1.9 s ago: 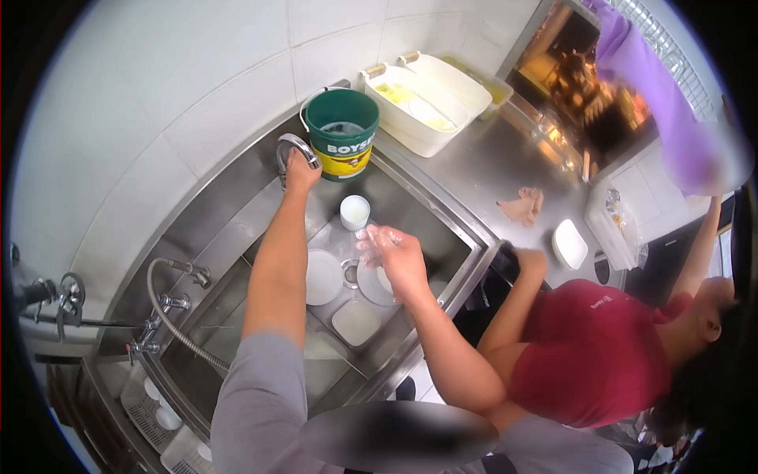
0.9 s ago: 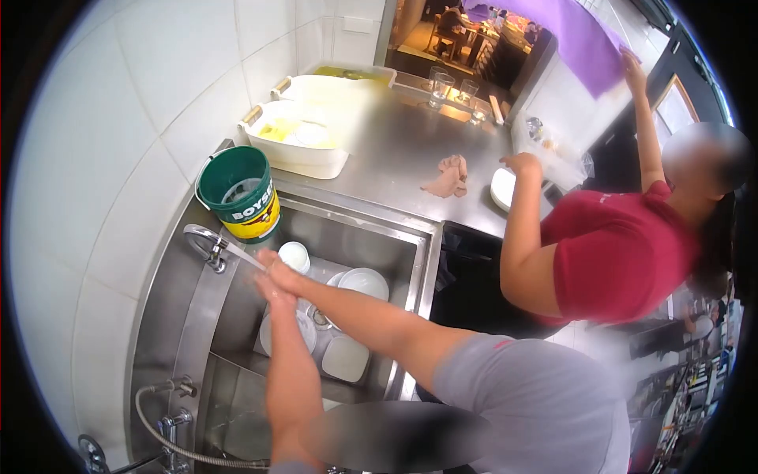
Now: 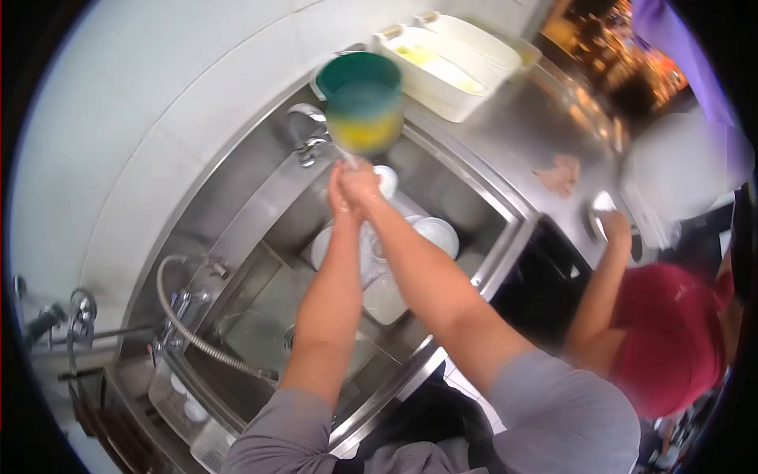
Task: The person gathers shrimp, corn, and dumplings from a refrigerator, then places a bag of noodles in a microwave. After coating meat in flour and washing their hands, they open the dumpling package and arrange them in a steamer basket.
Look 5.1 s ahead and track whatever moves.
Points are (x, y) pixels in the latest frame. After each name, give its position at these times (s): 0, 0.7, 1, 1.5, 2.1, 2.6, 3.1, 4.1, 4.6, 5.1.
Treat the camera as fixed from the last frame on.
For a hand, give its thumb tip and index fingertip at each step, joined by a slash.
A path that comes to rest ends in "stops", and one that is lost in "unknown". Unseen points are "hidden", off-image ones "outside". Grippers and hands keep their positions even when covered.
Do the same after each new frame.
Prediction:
chrome faucet handle: (307, 156) (309, 161) (306, 144) (331, 139) hidden hidden hidden hidden hidden hidden
left hand: (336, 159)/(358, 155) (338, 146)/(339, 150) (311, 115)/(320, 116) (362, 174)/(349, 173) (555, 242)/(547, 220) (608, 334)/(605, 326) (583, 444)/(580, 441) outside outside outside
right hand: (345, 156)/(345, 165) (356, 183)/(351, 185) (375, 166)/(373, 171) (416, 232)/(421, 216) (546, 323)/(537, 322) (590, 389)/(592, 383) (547, 452)/(544, 452) outside outside outside

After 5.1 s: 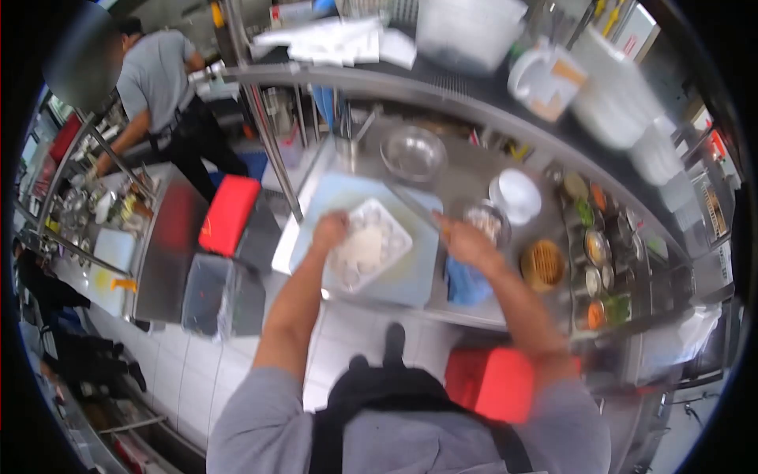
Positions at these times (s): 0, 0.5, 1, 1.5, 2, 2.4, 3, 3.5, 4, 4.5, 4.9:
knife with orange handle: (431, 218) (432, 223) (415, 215) (428, 219) (402, 196) (409, 197) stops
round perforated paper liner: (362, 249) (368, 243) (360, 238) (353, 231) (351, 232) (351, 229) (351, 224) (351, 220) (351, 220) (364, 226) (385, 200)
clear plastic wrapper film: hidden hidden hidden hidden (366, 248) (363, 246) (364, 245) (368, 250) (370, 264) stops
left hand: (345, 216)/(343, 216) (350, 216)/(349, 214) (346, 214)/(346, 212) (343, 210)/(344, 210) (330, 230)/(331, 221) (333, 232)/(335, 224) (335, 229)/(336, 221) (336, 227)/(338, 223) (340, 222)/(343, 219) (339, 215)/(338, 202) (375, 198)/(378, 180)
right hand: (446, 231)/(435, 209) (454, 238)/(436, 217) (431, 227)/(414, 209) (436, 205)/(434, 207) (415, 209)/(398, 195) (339, 210)/(344, 206) (342, 218)/(344, 214) (374, 245)/(369, 241) (383, 273)/(378, 268) (375, 218)/(385, 211) (397, 199)/(401, 195)

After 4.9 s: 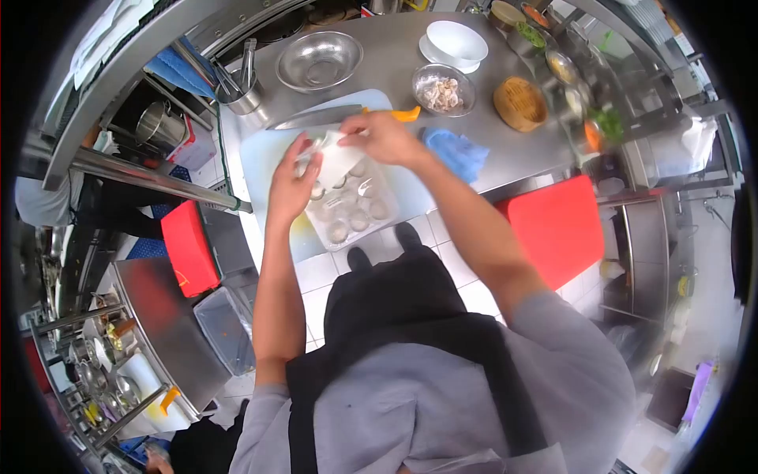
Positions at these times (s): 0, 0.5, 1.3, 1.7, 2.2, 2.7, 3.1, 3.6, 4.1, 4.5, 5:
round perforated paper liner: (338, 160) (485, 105) (557, 107) (558, 100) (561, 83) (549, 90) (552, 89) (545, 87) (551, 93) stops
folded white paper liner: hidden hidden (446, 147) (420, 141) stops
left hand: (318, 154)/(307, 131) (457, 119)/(449, 106) (484, 126)/(468, 113) (522, 86)/(507, 87) (524, 73)/(517, 77) (514, 80)/(507, 84) (535, 99)/(537, 88) (528, 108)/(535, 88) (531, 111)/(544, 92) (539, 107)/(539, 101) (539, 102)/(540, 98)
right hand: (346, 138)/(347, 131) (478, 86)/(472, 87) (552, 98)/(547, 95) (560, 90)/(556, 75) (562, 78)/(565, 68) (552, 98)/(551, 89) (550, 100)/(551, 89) (549, 102)/(546, 94) (553, 122)/(546, 112) stops

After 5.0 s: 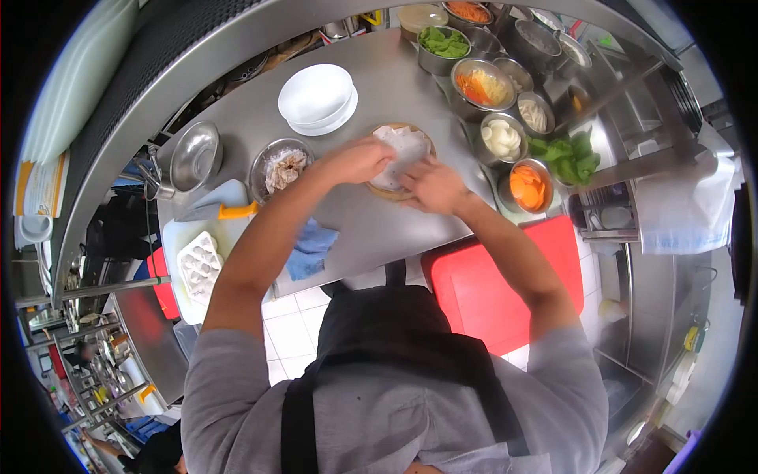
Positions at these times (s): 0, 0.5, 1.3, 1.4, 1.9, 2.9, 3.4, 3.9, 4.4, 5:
white plastic dumpling tray: (201, 271) (201, 271) (201, 271) (201, 271) (211, 290) (187, 314) (199, 311) (200, 312) (199, 316) (199, 319)
round perforated paper liner: (400, 154) (400, 156) (370, 175) (362, 175) (368, 192) stops
folded white paper liner: (268, 234) (268, 234) (268, 234) (268, 234) (273, 240) (240, 254) (212, 265) (210, 280) (210, 285) (214, 299)
bamboo steamer basket: (399, 161) (397, 162) (365, 183) (360, 185) (366, 201) stops
left hand: (379, 174)/(389, 164) (396, 165)/(418, 143) (339, 209)/(359, 173) (287, 243)/(285, 214) (189, 304)/(192, 306) (208, 292)/(213, 288) (193, 318)/(192, 311) stops
right hand: (405, 200)/(406, 180) (401, 207)/(397, 181) (357, 231)/(370, 203) (351, 230)/(368, 207) (242, 273)/(240, 244) (221, 284)/(225, 287) (197, 273)/(199, 268) (197, 292)/(199, 288) (194, 294)/(194, 291) (198, 305)/(198, 298)

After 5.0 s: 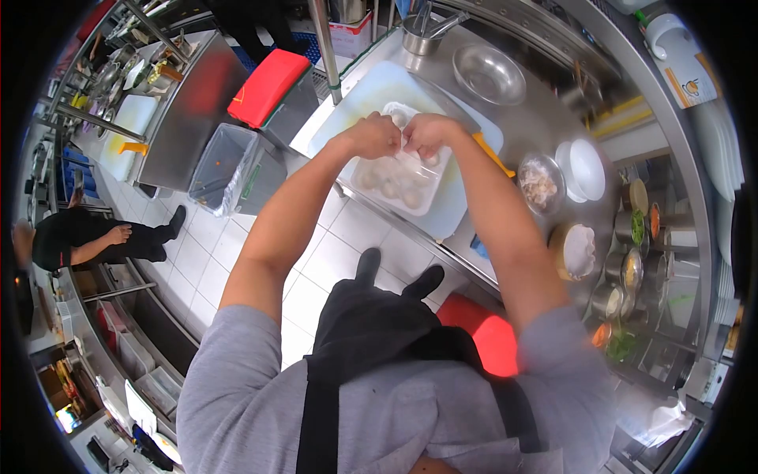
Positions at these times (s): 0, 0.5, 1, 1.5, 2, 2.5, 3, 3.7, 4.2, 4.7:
white plastic dumpling tray: (400, 160) (400, 162) (397, 162) (396, 169) (397, 165) (400, 164) (573, 214) (598, 223) (584, 209) (591, 203)
round perforated paper liner: (579, 250) (579, 250) (579, 250) (579, 250) (579, 250) (579, 250) (591, 246) (557, 235) stops
folded white paper liner: (407, 160) (408, 167) (404, 169) (398, 180) (388, 167) (389, 183) (574, 243) (598, 245) (599, 246) (590, 228)
bamboo steamer basket: (573, 252) (573, 252) (573, 252) (573, 252) (573, 252) (573, 252) (583, 248) (548, 232) stops
clear plastic wrapper film: (394, 173) (397, 175) (393, 175) (389, 185) (387, 180) (393, 188) (583, 253) hidden hidden hidden
left hand: (392, 150)/(393, 145) (392, 152)/(392, 150) (390, 155)/(389, 152) (391, 163)/(389, 159) (374, 147)/(372, 140) (371, 166)/(365, 168) (584, 219)/(591, 191) (623, 238)/(631, 220) (625, 242)/(637, 226) (616, 227)/(627, 205)
right hand: (408, 147)/(409, 142) (407, 152)/(413, 146) (405, 154)/(407, 148) (401, 161)/(409, 165) (406, 145)/(398, 142) (450, 156)/(441, 146) (610, 265)/(609, 261) (639, 247)/(630, 237) (631, 211)/(611, 200) (636, 230)/(622, 222)

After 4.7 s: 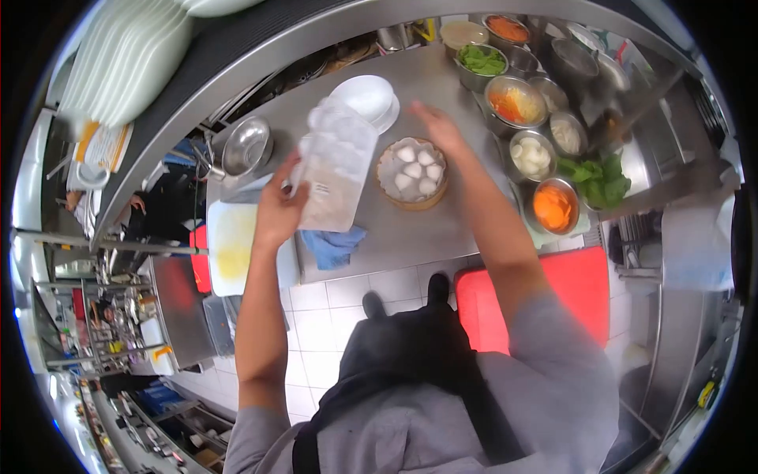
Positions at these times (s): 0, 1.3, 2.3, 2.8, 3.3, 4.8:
white plastic dumpling tray: (334, 164) (238, 254) stops
folded white paper liner: (328, 197) (242, 264) stops
white dumpling: (406, 154) (364, 174) (385, 177) (374, 179) stops
white dumpling: (425, 158) hidden hidden (388, 189) stops
white dumpling: (434, 172) (434, 172) (434, 172) (434, 172) (424, 196) hidden
white dumpling: (403, 181) hidden hidden hidden (362, 191) (361, 194)
left hand: (304, 186)/(296, 154) (353, 208)/(343, 193) (386, 202)/(381, 184) (377, 201)/(371, 185) (388, 212)/(378, 194) (366, 214)/(362, 208)
right hand: (417, 104)/(415, 111) (363, 179)/(368, 164) (399, 182)/(397, 178) (393, 191)/(390, 175) (402, 207)/(401, 189) (383, 178)/(380, 173)

